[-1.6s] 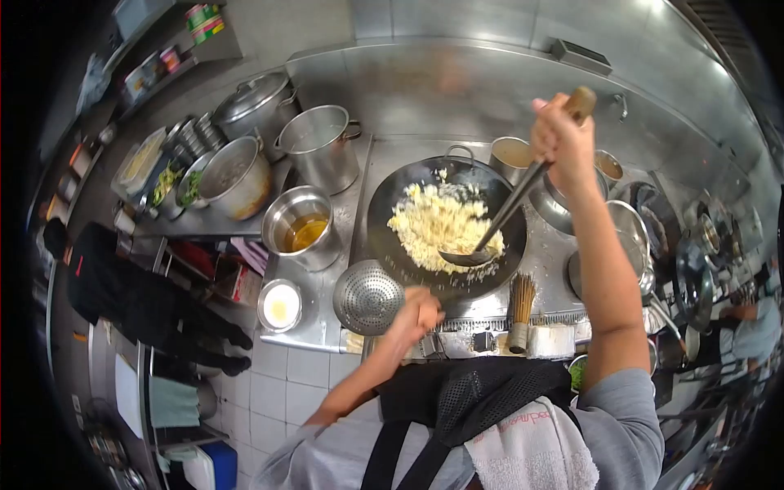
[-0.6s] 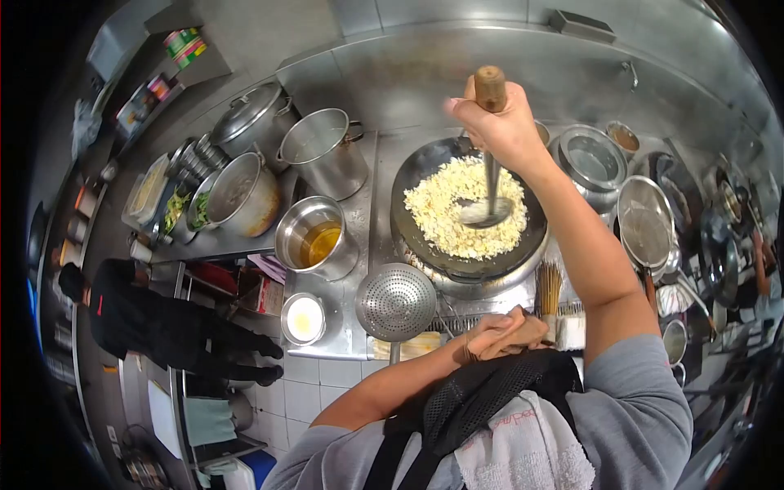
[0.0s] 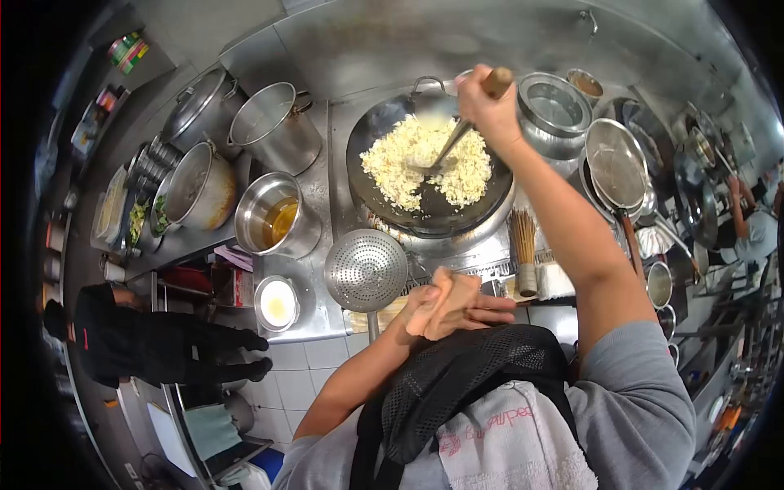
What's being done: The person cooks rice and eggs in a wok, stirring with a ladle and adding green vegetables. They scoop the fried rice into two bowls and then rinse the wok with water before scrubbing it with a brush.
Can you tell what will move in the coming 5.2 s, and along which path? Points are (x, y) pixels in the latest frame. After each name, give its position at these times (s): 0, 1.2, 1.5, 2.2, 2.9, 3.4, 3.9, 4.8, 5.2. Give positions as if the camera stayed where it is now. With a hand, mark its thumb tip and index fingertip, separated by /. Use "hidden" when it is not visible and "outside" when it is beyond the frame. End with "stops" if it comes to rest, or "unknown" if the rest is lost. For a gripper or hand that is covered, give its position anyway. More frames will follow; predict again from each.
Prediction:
black wok: (430, 164) (434, 186) (435, 184) (425, 196) (422, 163) (425, 163) (438, 161) (436, 162) (430, 162)
long metal ladle with wooden grip: (457, 135) (474, 123) (447, 128) (469, 127) (446, 102) (458, 119) (489, 217) (482, 217) (482, 217)
folded orange cloth: (451, 298) (436, 279) (435, 283) (428, 309) (424, 240) (423, 242) (427, 243) (425, 247) (449, 357)
left hand: (434, 288)/(484, 298) (435, 257)/(434, 261) (427, 263)/(431, 267) (424, 281)/(425, 282) (423, 226)/(426, 228) (424, 227)/(429, 232) (430, 223)/(433, 229) (430, 224)/(429, 231) (437, 336)/(466, 329)
right hand: (459, 71)/(467, 85) (524, 21)/(540, 39) (450, 50)/(469, 66) (480, 32)/(507, 52) (413, 34)/(439, 48) (431, 58)/(452, 67) (550, 291)/(559, 277) (572, 392)/(570, 392) (566, 361)/(558, 364)

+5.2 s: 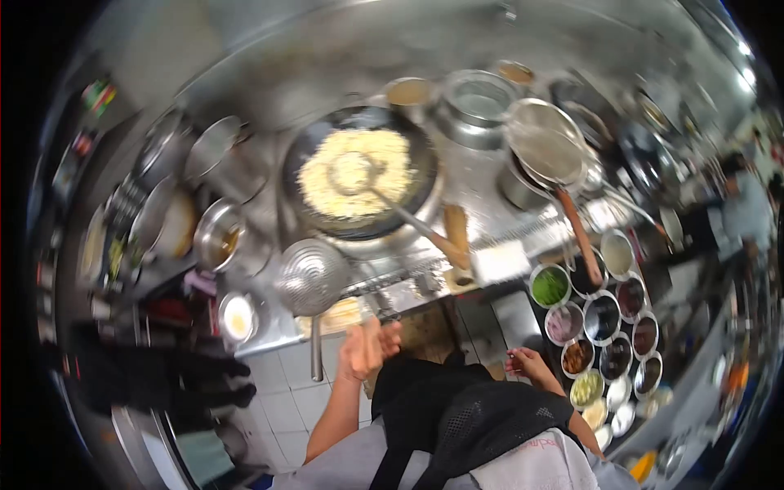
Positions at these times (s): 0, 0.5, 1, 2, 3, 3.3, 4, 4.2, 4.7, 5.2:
black wok: (359, 171) (359, 171) (359, 171) (355, 171) (345, 188) (350, 182) (353, 170) (352, 170) (352, 178) (352, 177)
long metal ladle with wooden grip: (399, 212) (375, 193) (389, 181) (415, 206) (413, 263) (392, 214) (400, 194) (392, 199) (401, 230) (503, 231)
folded orange cloth: (368, 343) (304, 338) (289, 298) (346, 241) (344, 279) (355, 276) (345, 241) (346, 242) (358, 259) (355, 271)
left hand: (351, 322)/(383, 316) (299, 333)/(315, 306) (286, 291)/(297, 279) (342, 220)/(343, 220) (337, 256)/(338, 257) (346, 257)/(350, 258) (337, 222)/(343, 228) (339, 223)/(343, 227) (352, 236)/(353, 239) (352, 257)/(352, 253)
right hand: (515, 345)/(508, 350) (393, 209)/(380, 213) (426, 233)/(416, 199) (453, 239)/(443, 215) (466, 317)/(454, 287) (428, 266)/(423, 239) (424, 250)/(423, 221) (417, 254)/(415, 224) (428, 286)/(429, 264) (502, 270)/(512, 247)

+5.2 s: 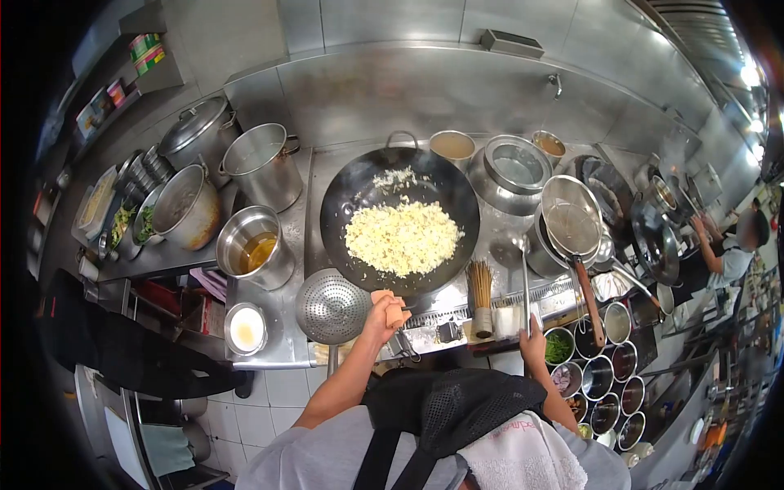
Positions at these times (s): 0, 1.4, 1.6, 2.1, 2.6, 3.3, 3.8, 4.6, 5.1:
long metal ladle with wooden grip: (527, 294) (506, 287) (506, 287) (506, 287) (506, 287) (506, 287) (506, 287) (522, 278) (461, 282)
folded orange cloth: (393, 311) (385, 283) (383, 281) (382, 280) (393, 280) (360, 319) (182, 411) (373, 313) (404, 286)
bamboo wok brush: (481, 298) (468, 189) (441, 174) (428, 182) (382, 119) (486, 219) (474, 303) stops
left hand: (393, 298)/(393, 294) (384, 268)/(387, 271) (384, 270)/(385, 270) (384, 268)/(386, 271) (394, 269)/(395, 268) (358, 307)/(377, 300) (190, 424)/(223, 444) (380, 302)/(380, 298) (399, 270)/(400, 273)
right hand: (523, 329)/(535, 310) (487, 216)/(490, 193) (472, 190)/(461, 166) (448, 187)/(434, 175) (390, 140)/(396, 126) (480, 251)/(492, 232) (475, 331)/(486, 317) (524, 318)/(529, 306) (505, 350)/(504, 325)

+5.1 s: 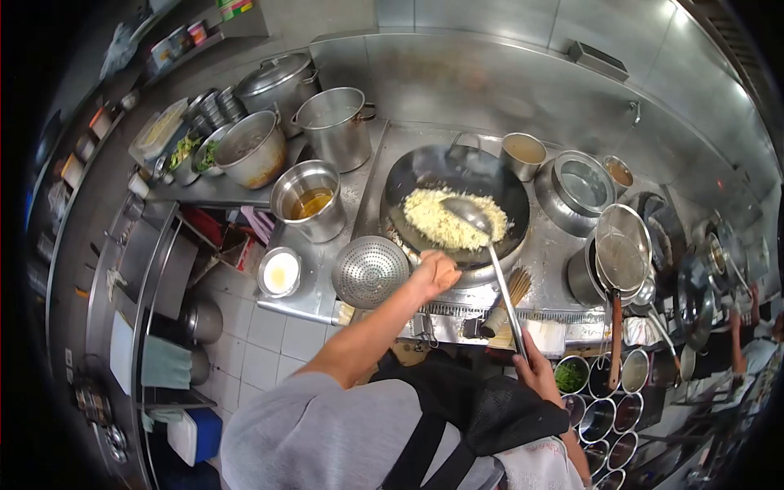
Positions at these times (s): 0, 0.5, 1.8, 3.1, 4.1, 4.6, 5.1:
black wok: (457, 207) (448, 230) (457, 200) (455, 202) (459, 207) (456, 200) (454, 199)
long metal ladle with wooden grip: (500, 281) (492, 259) (478, 230) (479, 249) (488, 274) (515, 285) (503, 232)
folded orange cloth: (443, 269) (419, 337) (431, 261) (432, 265) (435, 273) (430, 262) (430, 260)
left hand: (443, 253)/(444, 256) (426, 310)/(428, 309) (434, 241)/(438, 246) (430, 249)/(433, 252) (437, 260)/(438, 262) (432, 242)/(435, 249) (433, 243)/(437, 250)
right hand: (521, 359)/(528, 334) (518, 323)/(520, 295) (496, 285)/(499, 260) (510, 316)/(509, 289) (519, 332)/(517, 304) (544, 343)/(542, 313) (493, 275)/(505, 254)

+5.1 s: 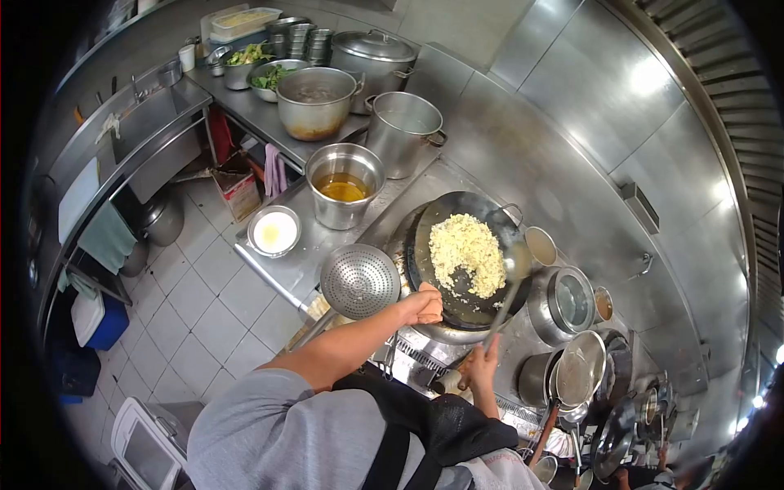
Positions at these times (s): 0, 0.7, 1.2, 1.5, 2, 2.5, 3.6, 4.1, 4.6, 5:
black wok: (470, 260) (475, 257) (476, 258) (476, 260) (476, 260) (477, 262) (484, 282) (484, 275) (483, 269) (480, 266)
long metal ladle with wooden grip: (501, 312) (508, 291) (503, 294) (490, 286) (487, 317) (486, 320) (488, 363) (505, 370) (527, 316) (528, 297)
folded orange cloth: (430, 304) (431, 304) (431, 305) (431, 304) (432, 305) (431, 305) (425, 322) (428, 310) stops
left hand: (441, 291)/(440, 299) (440, 291)/(441, 299) (441, 291)/(441, 299) (441, 291)/(442, 299) (441, 292)/(440, 299) (441, 291)/(440, 298) (436, 307)/(435, 310) (442, 293)/(440, 297) stops
right hand: (481, 345)/(498, 332) (499, 354)/(512, 331) (497, 343)/(506, 320) (485, 336)/(495, 315) (493, 370)/(497, 349) (480, 367)/(487, 349) (491, 421)/(496, 400) (500, 428)/(510, 401) (491, 354)/(516, 340) (512, 362)/(522, 337)

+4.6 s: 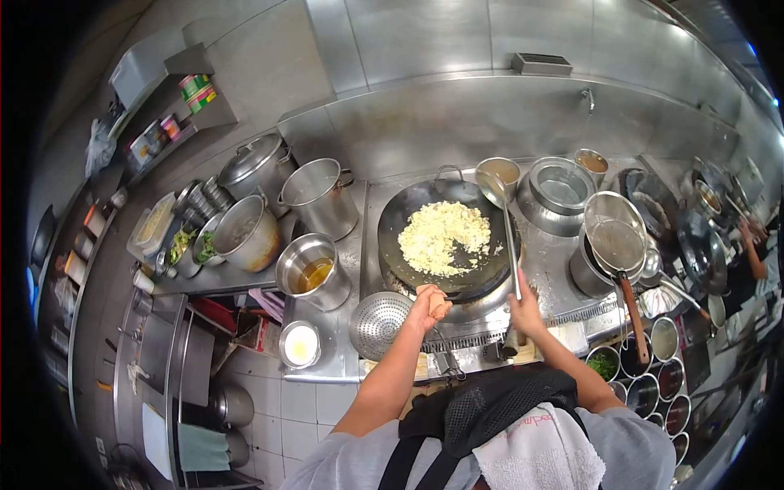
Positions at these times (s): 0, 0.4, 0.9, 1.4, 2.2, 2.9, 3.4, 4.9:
black wok: (448, 240) (445, 240) (443, 236) (442, 237) (446, 237) (478, 240) (458, 236) (446, 266)
long metal ladle with wooden grip: (510, 243) (481, 234) (473, 261) (466, 253) (487, 236) (513, 267) (503, 264) (492, 274)
folded orange cloth: (436, 303) (436, 301) (435, 299) (434, 299) (435, 301) (441, 335) (432, 346) (448, 352)
left hand: (435, 282)/(438, 287) (434, 283)/(436, 286) (435, 284)/(436, 285) (433, 284)/(435, 286) (432, 280)/(436, 286) (439, 309)/(455, 321) (434, 336)/(437, 329) (447, 327)/(449, 330)
right hand: (509, 296)/(519, 268) (514, 293)/(506, 267) (506, 297)/(496, 278) (493, 300)/(489, 276) (504, 285)/(507, 257) (523, 315)/(525, 289) (510, 313)/(518, 287) (526, 326)/(520, 304)

